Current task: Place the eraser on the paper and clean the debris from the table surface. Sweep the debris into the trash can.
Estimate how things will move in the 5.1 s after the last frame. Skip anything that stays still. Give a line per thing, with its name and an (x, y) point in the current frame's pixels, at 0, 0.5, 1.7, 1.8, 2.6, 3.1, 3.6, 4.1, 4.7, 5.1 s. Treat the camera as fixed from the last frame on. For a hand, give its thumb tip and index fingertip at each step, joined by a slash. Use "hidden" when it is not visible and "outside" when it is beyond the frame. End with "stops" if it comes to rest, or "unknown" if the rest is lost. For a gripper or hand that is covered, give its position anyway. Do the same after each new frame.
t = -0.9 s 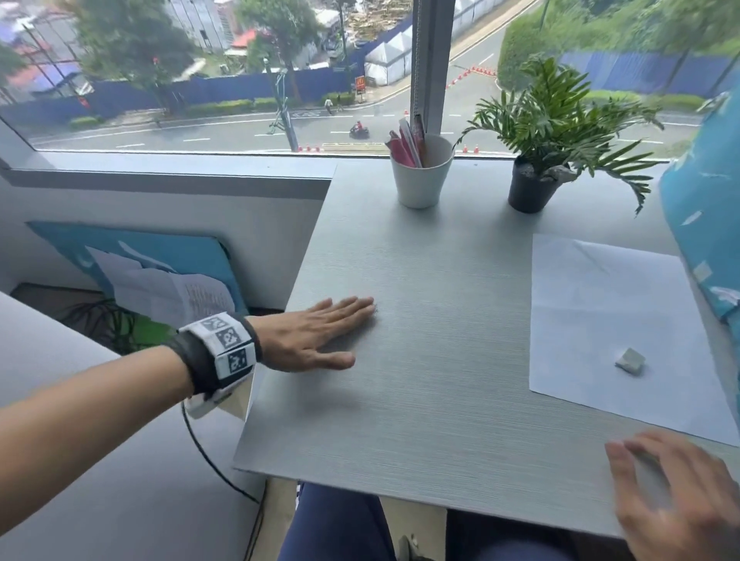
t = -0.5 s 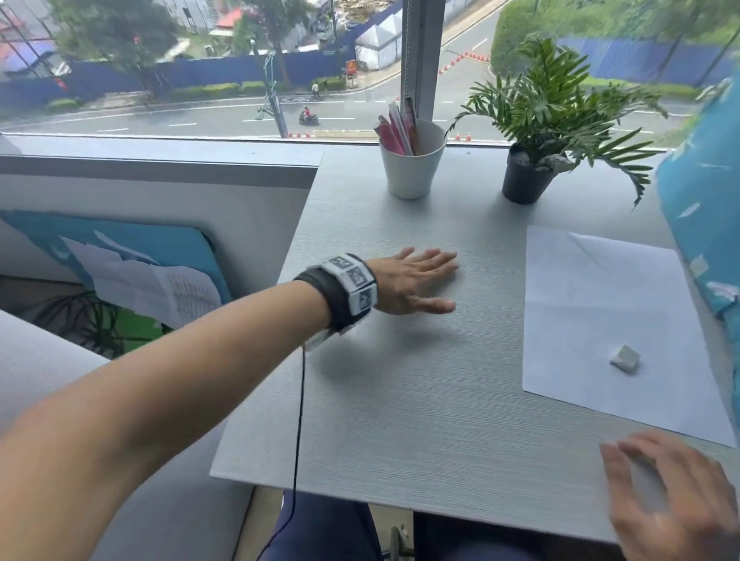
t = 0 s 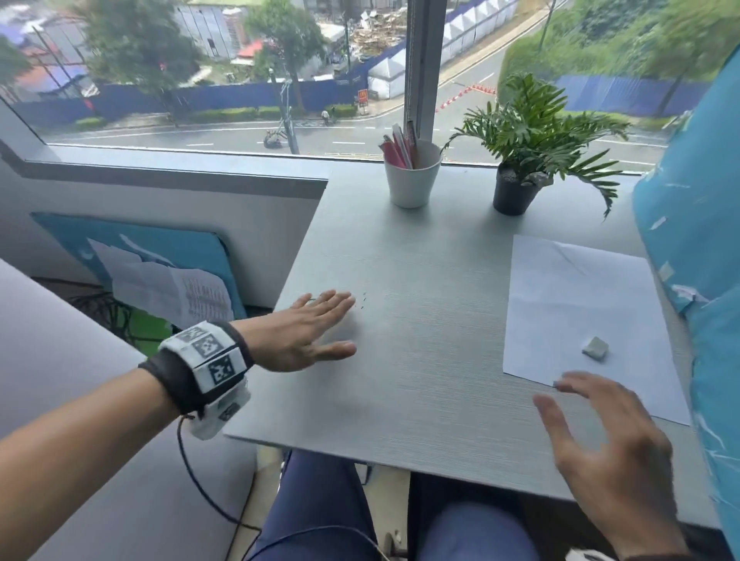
small white trash can: hidden (224, 386) (224, 386) (224, 386) hidden hidden hidden (230, 364) (225, 375) (224, 385)
dark eraser crumbs: (363, 302) (363, 302) (363, 302) (363, 302) (363, 302) (363, 302) (363, 302) (363, 302) (297, 325) hidden
left hand: (353, 350)/(354, 298) (291, 419)/(299, 350) (285, 307)/(295, 267) (275, 295)/(277, 264) unknown
right hand: (537, 396)/(553, 390) (344, 348)/(408, 294) (319, 330)/(357, 274) (324, 373)/(354, 291) unknown

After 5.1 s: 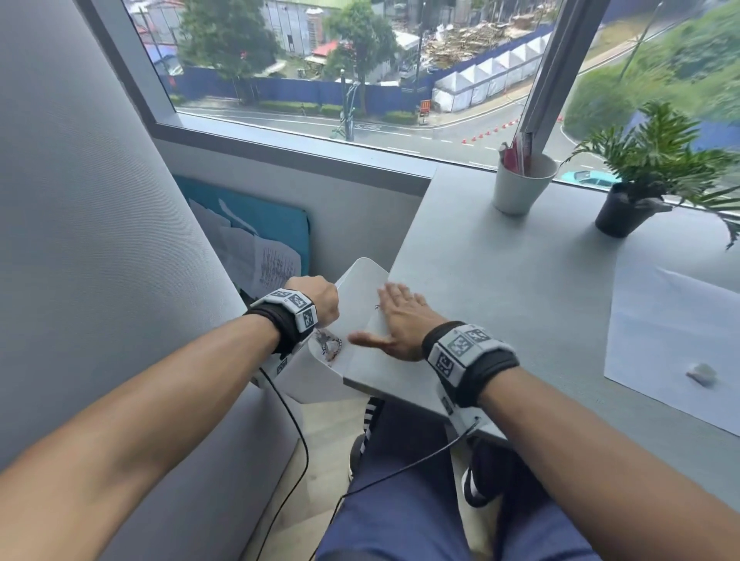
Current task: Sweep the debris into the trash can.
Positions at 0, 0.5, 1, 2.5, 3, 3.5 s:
small white trash can: (338, 333) (323, 357) (325, 362) (325, 357) hidden hidden
left hand: (326, 302)/(321, 304) (322, 304)/(312, 304) (323, 308)/(314, 307) (295, 329)/(291, 326) unknown
right hand: (351, 335)/(385, 285) (325, 347)/(363, 299) (314, 353)/(342, 310) (455, 418)/(449, 307) unknown

